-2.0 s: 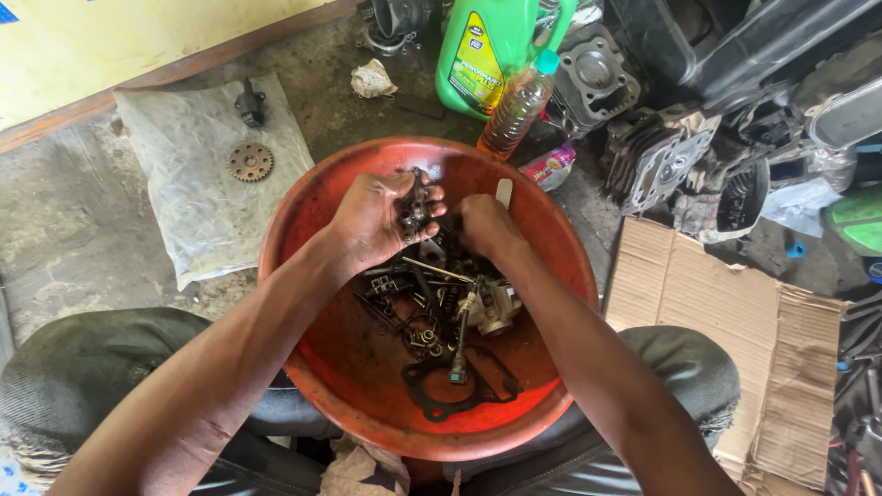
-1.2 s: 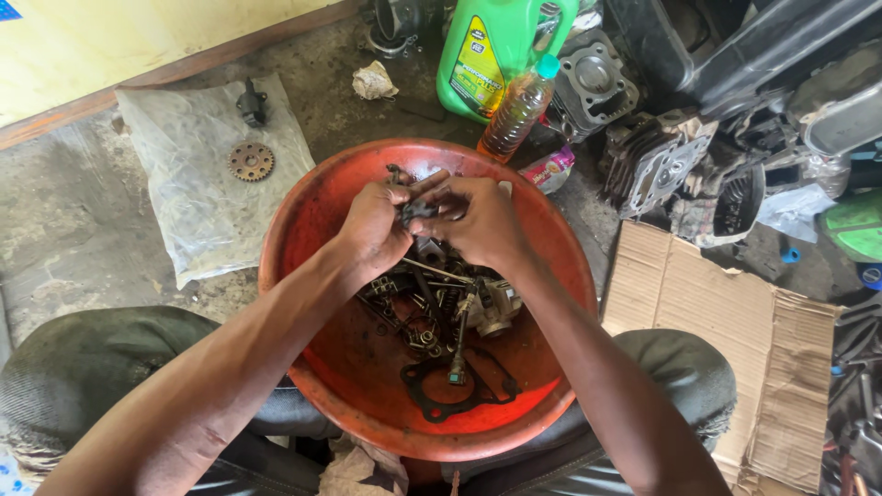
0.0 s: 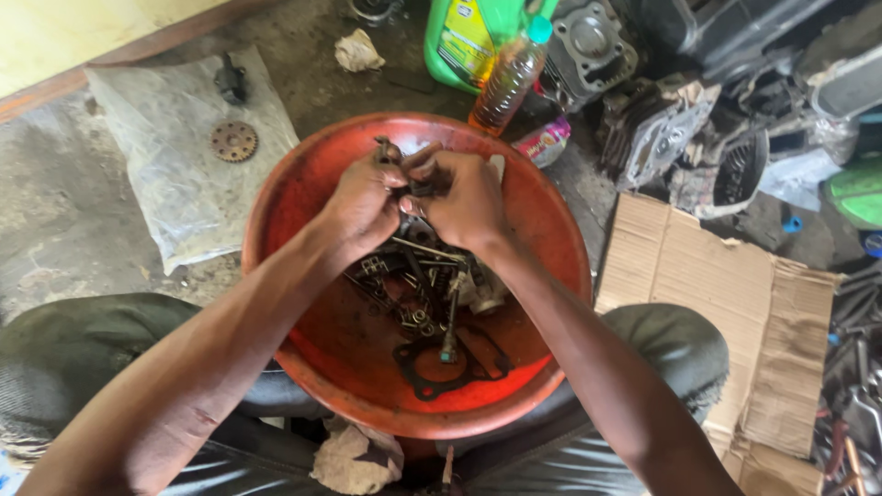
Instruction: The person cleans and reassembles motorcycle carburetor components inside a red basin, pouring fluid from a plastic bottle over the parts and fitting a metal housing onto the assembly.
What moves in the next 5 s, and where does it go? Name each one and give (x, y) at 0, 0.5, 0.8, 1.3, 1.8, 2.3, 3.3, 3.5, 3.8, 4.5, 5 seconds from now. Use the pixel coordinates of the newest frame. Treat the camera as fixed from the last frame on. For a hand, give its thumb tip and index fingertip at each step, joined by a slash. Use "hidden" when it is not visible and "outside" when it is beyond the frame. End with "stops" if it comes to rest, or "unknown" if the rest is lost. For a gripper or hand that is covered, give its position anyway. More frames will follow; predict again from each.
small dark metal rocker arms: (391, 163) (396, 163) (396, 166) (395, 166) (379, 159) (397, 169) (392, 173) (391, 173) (392, 175) (399, 182) (396, 188)
small dark gray rag: (429, 185) (430, 185) (452, 173) (454, 178) (428, 179) (427, 162) (447, 156) (446, 174) (451, 173) (436, 169) (465, 184)
left hand: (406, 179)/(401, 160) (404, 179)/(405, 157) (423, 169)/(426, 171) (425, 181)/(418, 163) (398, 174)/(382, 154) (408, 171)/(402, 167) (410, 179)/(398, 174) (411, 177)/(412, 168) (417, 185)/(420, 175) (410, 182)/(405, 181) (405, 174)/(404, 173)
right hand: (403, 202)/(409, 177) (400, 213)/(406, 175) (430, 185)/(426, 168) (446, 188)/(433, 177) (448, 199)/(424, 157) (432, 166)/(432, 148) (445, 157)/(441, 144) (435, 188)/(430, 168) (439, 178)/(434, 165) (439, 161)/(435, 149) (477, 203)/(460, 180)

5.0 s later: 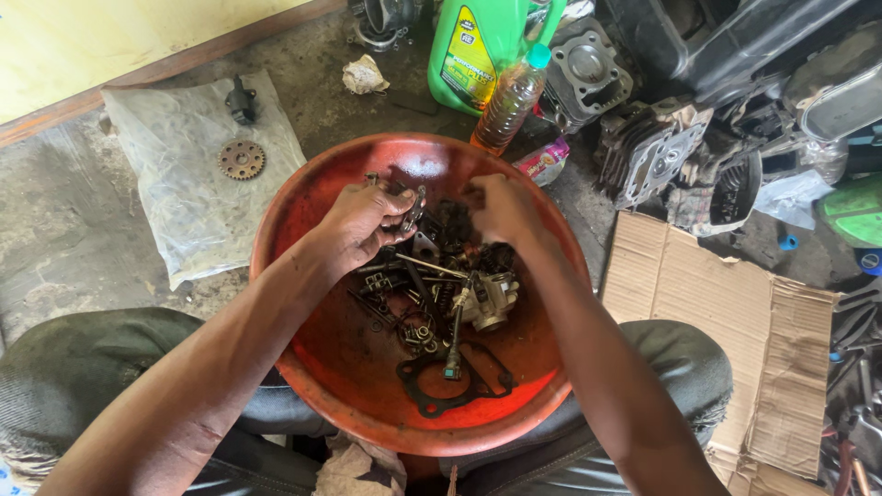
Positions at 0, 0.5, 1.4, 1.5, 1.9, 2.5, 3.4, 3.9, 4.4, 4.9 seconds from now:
small dark gray rag: (469, 203) (462, 213) (438, 213) (435, 212) (427, 214) (438, 191) (452, 189) (431, 191) (447, 198) (436, 221)
left hand: (411, 193)/(409, 192) (411, 194)/(409, 188) (405, 215)/(414, 199) (405, 214)/(414, 199) (408, 209)/(414, 199) (407, 197)/(407, 197) (416, 199)/(419, 201) (401, 204)/(413, 190) (412, 209)/(419, 203) (409, 215)/(417, 200)
right hand: (480, 221)/(464, 198) (464, 225)/(459, 213) (431, 212)/(413, 204) (430, 209)/(415, 201) (436, 215)/(416, 206) (440, 197)/(437, 186) (436, 196)/(429, 184) (423, 207)/(420, 181) (430, 203)/(423, 192) (441, 217)/(419, 214)

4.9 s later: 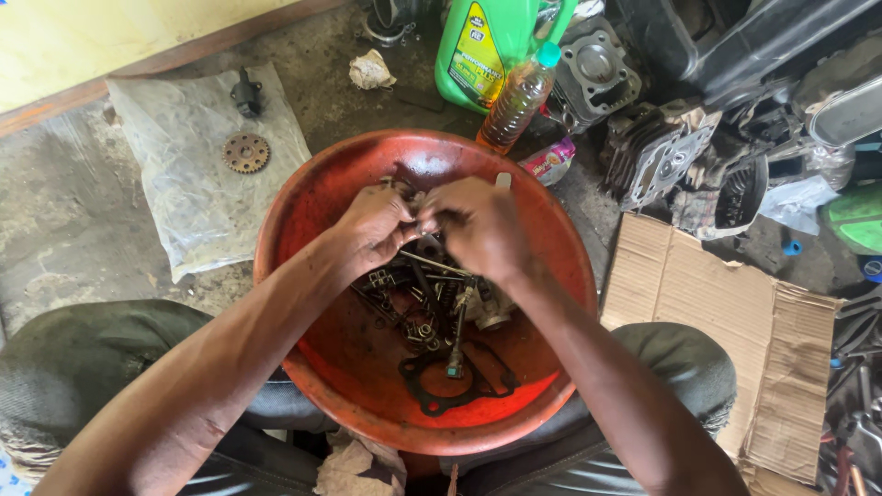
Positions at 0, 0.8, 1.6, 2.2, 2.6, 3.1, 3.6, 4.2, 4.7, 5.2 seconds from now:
clear plastic bottle of amber fluid with teal cap: (518, 101) (518, 101) (518, 101) (501, 101) (452, 97) (452, 96) (529, 103) (574, 132) (588, 133) (588, 133)
left hand: (418, 211)/(426, 197) (422, 204)/(430, 206) (414, 166)/(430, 177) (408, 160)/(437, 179) (400, 158)/(425, 179) (408, 155)/(427, 179) (404, 156)/(428, 175) (413, 173)/(436, 185) (425, 179)/(439, 188) (425, 183)/(435, 197)
right hand: (451, 214)/(429, 210) (442, 219)/(426, 221) (566, 117)/(549, 123) (517, 95)/(499, 114) (491, 74)/(471, 74) (476, 74)/(469, 79) (535, 111)/(529, 104) (536, 160)/(564, 103) (545, 170)/(581, 110) (560, 157)/(592, 104)

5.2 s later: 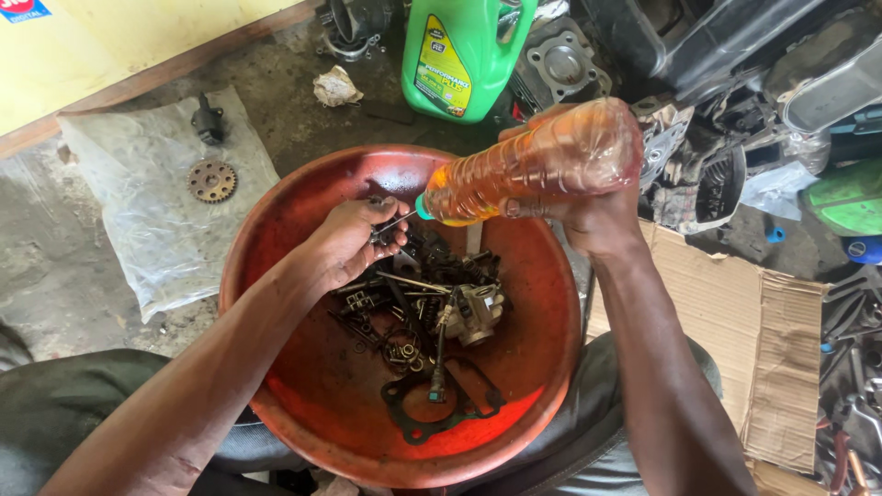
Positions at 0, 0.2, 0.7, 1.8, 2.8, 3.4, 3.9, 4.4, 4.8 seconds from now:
clear plastic bottle of amber fluid with teal cap: (531, 165) (536, 164) (547, 160) (554, 151) (550, 147) (537, 161) (540, 160) (544, 153) (535, 162)
left hand: (391, 202)/(404, 215) (386, 195)/(399, 212) (386, 194)/(418, 202) (385, 193)/(396, 206) (381, 181)/(385, 200) (411, 214)/(396, 232) (401, 196)/(405, 222) (404, 208)/(406, 216) (399, 201)/(416, 203)
right hand: (521, 174)/(548, 120) (526, 173)/(550, 122) (541, 163)/(566, 118) (542, 169)/(563, 119) (536, 170)/(561, 121) (529, 166)/(552, 116) (524, 186)/(561, 118) (521, 176)/(559, 115) (515, 175)/(558, 116)

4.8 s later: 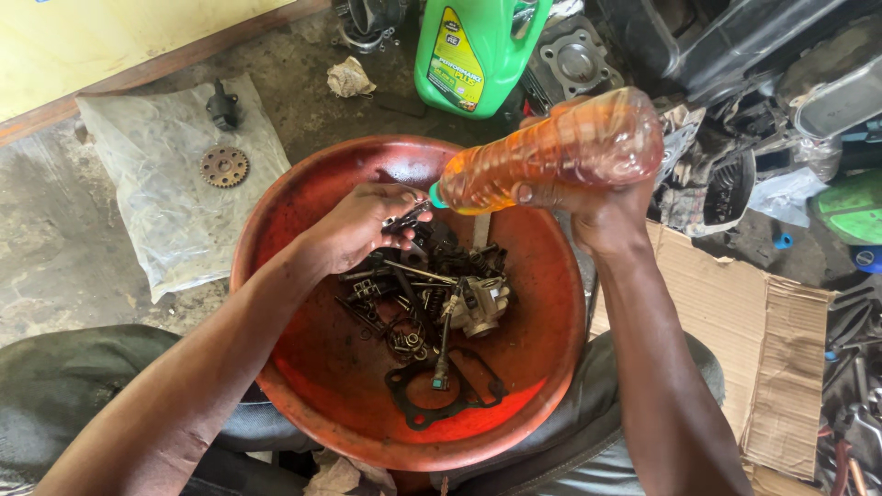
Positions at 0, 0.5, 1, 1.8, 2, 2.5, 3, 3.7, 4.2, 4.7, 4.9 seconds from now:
small dark metal rocker arms: (404, 218) (400, 170) (392, 195) (300, 119) (207, 88) (185, 97) (180, 106) (170, 125) stops
clear plastic bottle of amber fluid with teal cap: (549, 156) (542, 131) (514, 144) (474, 111) (464, 108) (468, 99) stops
silver metal housing with black bracket and hose: hidden hidden (396, 232) (396, 232) (396, 232) (396, 232) (396, 232) (411, 234) (404, 236) (383, 198) (375, 217)
left hand: (411, 196)/(428, 199) (408, 184)/(426, 155) (373, 219)/(403, 176) (309, 134)/(319, 110) (226, 100)/(229, 82) (189, 110)/(189, 97) (205, 67)/(197, 61) (406, 266)/(388, 235) (403, 236)/(375, 231) (353, 181)/(358, 182) (334, 187)/(369, 192)
right hand: (527, 171)/(572, 114) (570, 113)/(554, 112) (548, 108)/(517, 121) (488, 83)/(459, 101) (472, 81)/(456, 89) (497, 88)/(471, 100) (479, 189)/(476, 173) (446, 265)/(445, 240) (466, 231)/(465, 221) (437, 243)/(419, 224) (435, 216)/(433, 216)

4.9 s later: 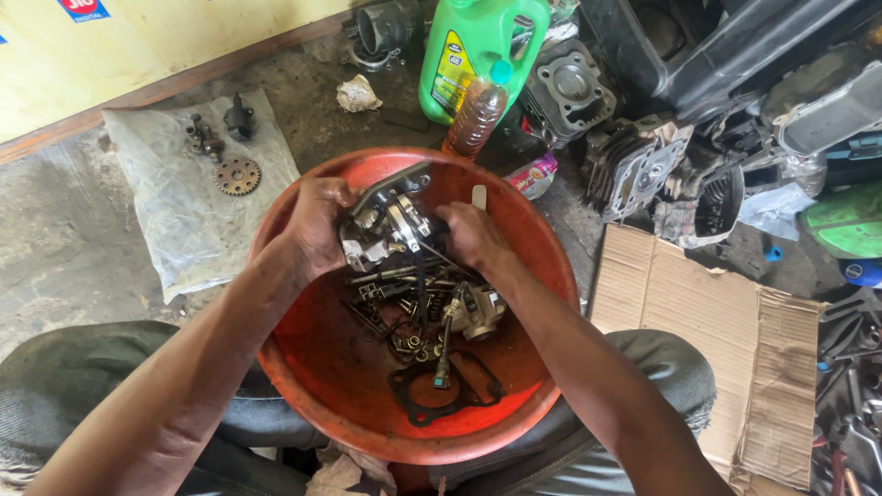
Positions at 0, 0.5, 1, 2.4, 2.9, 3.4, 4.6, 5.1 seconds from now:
small dark gray rag: hidden hidden (453, 207) (433, 225) hidden hidden (452, 218) (455, 202)
silver metal housing with black bracket and hose: (387, 226) (375, 210) (402, 230) (398, 254) (403, 256) (397, 253) (402, 255) (402, 259)
left hand: (350, 197)/(382, 202) (357, 176)/(386, 192) (403, 218)/(412, 217) (409, 200)/(415, 208) (411, 202)/(416, 212) (409, 200)/(414, 208) (406, 199)/(426, 223) (404, 191)/(413, 228)
right hand: (443, 226)/(440, 225) (454, 237)/(435, 229) (427, 226)/(420, 199) (436, 219)/(414, 211) (421, 226)/(410, 213) (421, 227)/(402, 217) (452, 215)/(429, 212) (460, 209)/(449, 193)

